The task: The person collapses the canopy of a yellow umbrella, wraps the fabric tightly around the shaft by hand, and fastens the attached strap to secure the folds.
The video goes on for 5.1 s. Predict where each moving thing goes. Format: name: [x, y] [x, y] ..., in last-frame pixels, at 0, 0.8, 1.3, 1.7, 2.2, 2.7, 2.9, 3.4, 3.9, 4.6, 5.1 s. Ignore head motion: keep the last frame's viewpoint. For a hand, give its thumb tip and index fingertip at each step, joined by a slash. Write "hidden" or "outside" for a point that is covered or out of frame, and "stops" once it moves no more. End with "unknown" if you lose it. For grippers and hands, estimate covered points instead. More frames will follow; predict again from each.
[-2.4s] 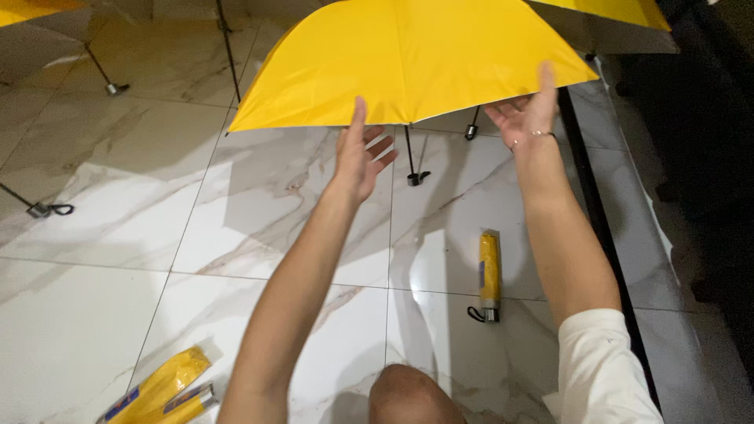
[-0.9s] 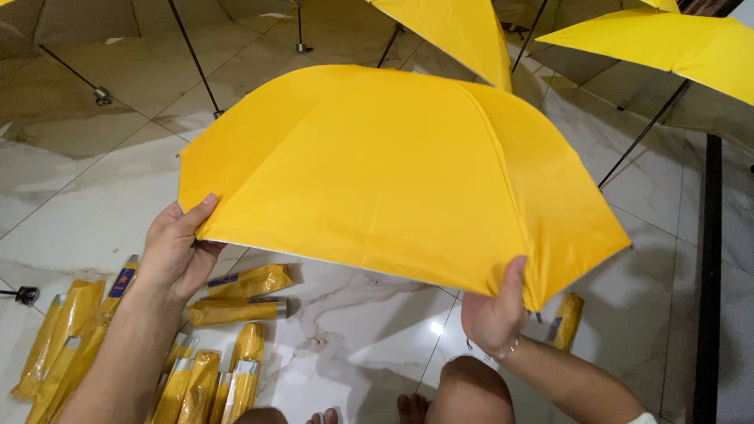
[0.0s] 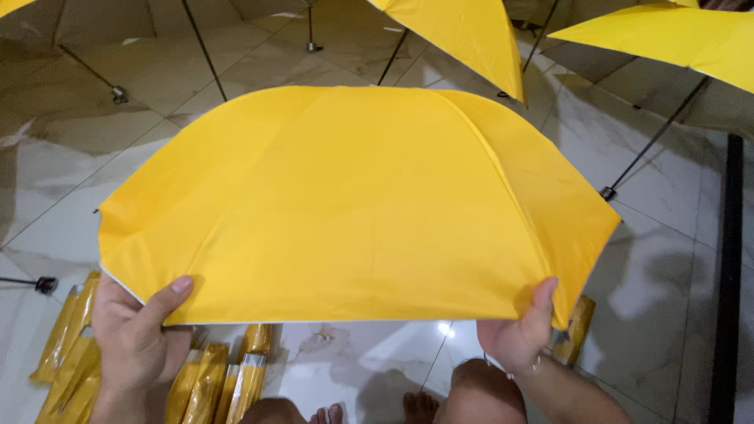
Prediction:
yellow folding umbrella with silver lining: [359, 206] [329, 95] [291, 199] [312, 220] [317, 225] [316, 218] [318, 218] [313, 222] [317, 218] [349, 208] [369, 199]
left hand: [188, 281]/[160, 227] outside [282, 201]/[275, 158] [321, 219]/[317, 199] [333, 223]/[329, 212] [332, 220]/[322, 219] [331, 218]/[324, 217] [327, 218]/[320, 216] [333, 207]/[324, 207] [347, 184]/[346, 173] [309, 284]/[301, 282]
right hand: [554, 286]/[519, 250] [322, 211]/[323, 212] [260, 171]/[251, 186] [292, 167]/[285, 190] [323, 171]/[319, 184] [320, 159]/[325, 174] [309, 154]/[317, 168] [316, 143]/[322, 161] [316, 157]/[322, 168] [338, 172]/[340, 161] [373, 168]/[374, 168]

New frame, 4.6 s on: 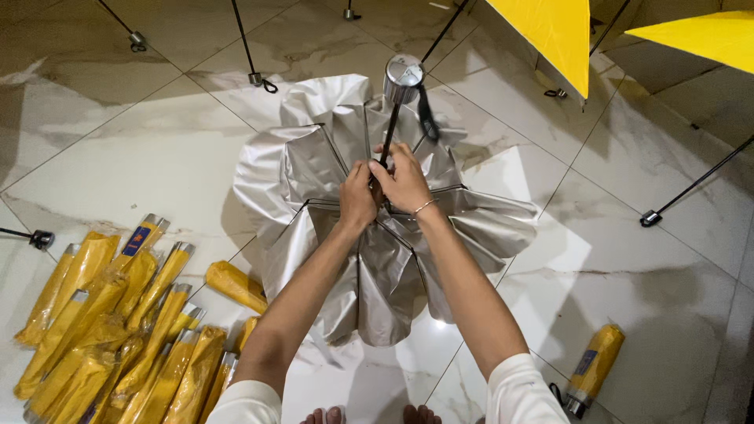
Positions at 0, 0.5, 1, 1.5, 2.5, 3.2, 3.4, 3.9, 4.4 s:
yellow folding umbrella with silver lining: [377, 206] [399, 199] [387, 206] [366, 212] [377, 222] [384, 221] [383, 221] [390, 234] [382, 233]
left hand: [377, 178]/[378, 165] [321, 284]/[312, 282] [381, 210]/[372, 176] [394, 184]/[392, 171] [387, 201]/[383, 186] [396, 196]/[384, 190] [398, 202]/[396, 190] [406, 216]/[399, 210] [400, 213]/[393, 208]
right hand: [371, 164]/[375, 152] [409, 164]/[409, 163] [389, 173]/[387, 173] [397, 169]/[395, 168] [378, 210]/[374, 204] [423, 163]/[430, 154] [453, 157]/[447, 161] [488, 147]/[455, 137] [476, 153]/[467, 164]

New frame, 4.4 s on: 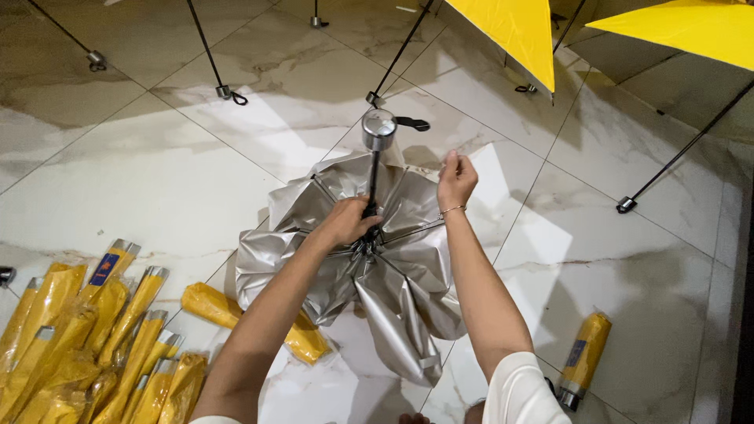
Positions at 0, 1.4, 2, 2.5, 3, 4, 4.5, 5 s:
yellow folding umbrella with silver lining: [363, 241] [351, 245] [333, 240] [352, 231] [347, 239] [344, 232] stops
left hand: [380, 219]/[373, 215] [364, 184]/[361, 198] [358, 184]/[354, 190] [349, 206]/[338, 180] [357, 218]/[352, 206] [357, 215]/[356, 209] [359, 212]/[354, 207] [356, 206]/[347, 200]
right hand: [452, 153]/[444, 164] [426, 162]/[426, 176] [411, 148]/[404, 161] [379, 257]/[371, 235] [370, 293]/[358, 274] [358, 241]/[360, 237] [353, 298]/[357, 294] [345, 295]/[342, 278]

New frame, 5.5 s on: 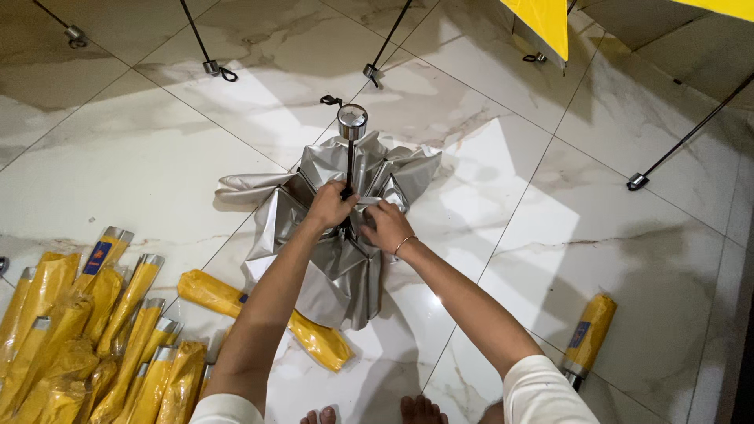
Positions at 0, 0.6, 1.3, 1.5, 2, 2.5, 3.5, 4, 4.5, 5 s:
right hand: [363, 228]/[367, 217] [350, 249]/[348, 247] [358, 217]/[365, 211] [361, 234]/[362, 217] [410, 236]/[413, 232] [408, 218]/[420, 212] [371, 230]/[370, 217] [397, 225]/[407, 219] [407, 211]/[414, 208] [414, 219]/[417, 214]

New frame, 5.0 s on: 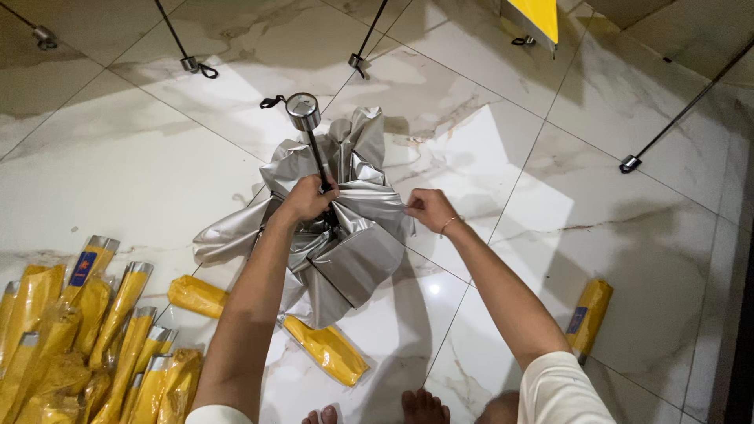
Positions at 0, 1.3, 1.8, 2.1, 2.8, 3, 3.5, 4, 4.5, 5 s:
left hand: [339, 193]/[337, 190] [331, 191]/[331, 190] [353, 193]/[350, 192] [356, 188]/[346, 196] [353, 190]/[344, 198] [354, 193]/[345, 198] [347, 187]/[340, 194] [356, 189]/[348, 194] [358, 200]/[354, 194] [351, 194]/[347, 191]
right hand: [406, 213]/[408, 208] [417, 189]/[417, 186] [370, 266]/[365, 249] [375, 251]/[370, 244] [384, 203]/[389, 203] [401, 203]/[395, 196] [415, 219]/[402, 203] [354, 219]/[354, 215] [353, 208]/[357, 208] [404, 198]/[403, 194]

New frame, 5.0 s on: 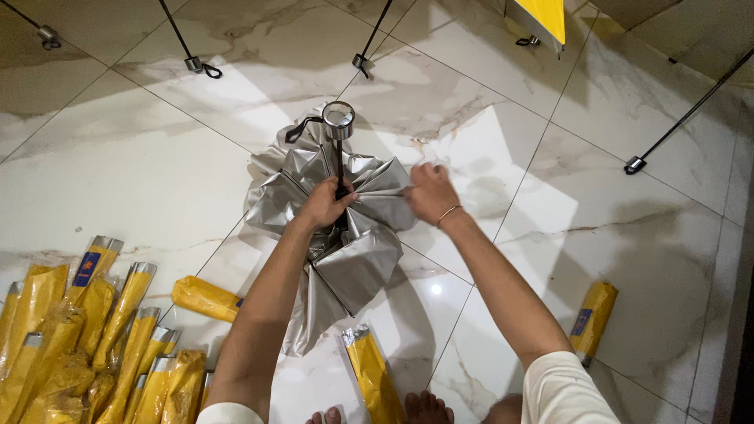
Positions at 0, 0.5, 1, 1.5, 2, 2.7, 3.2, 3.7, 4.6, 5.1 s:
yellow folding umbrella with silver lining: [330, 220] [333, 218] [330, 219] [331, 231] [328, 229] [322, 228] [324, 228] [322, 225] [324, 228] [333, 240]
left hand: [355, 195]/[351, 192] [361, 200]/[355, 196] [355, 195]/[349, 192] [353, 189]/[352, 183] [355, 198]/[354, 200] [359, 215]/[351, 204] [357, 217]/[355, 205] [357, 205]/[352, 197] [354, 198]/[348, 196] [355, 199]/[343, 206]
right hand: [409, 199]/[408, 195] [422, 188]/[421, 188] [422, 176]/[425, 178] [372, 261]/[364, 247] [378, 218]/[384, 218] [354, 235]/[354, 216] [370, 211]/[371, 208] [392, 219]/[385, 216] [416, 182]/[419, 181] [418, 222]/[414, 216]

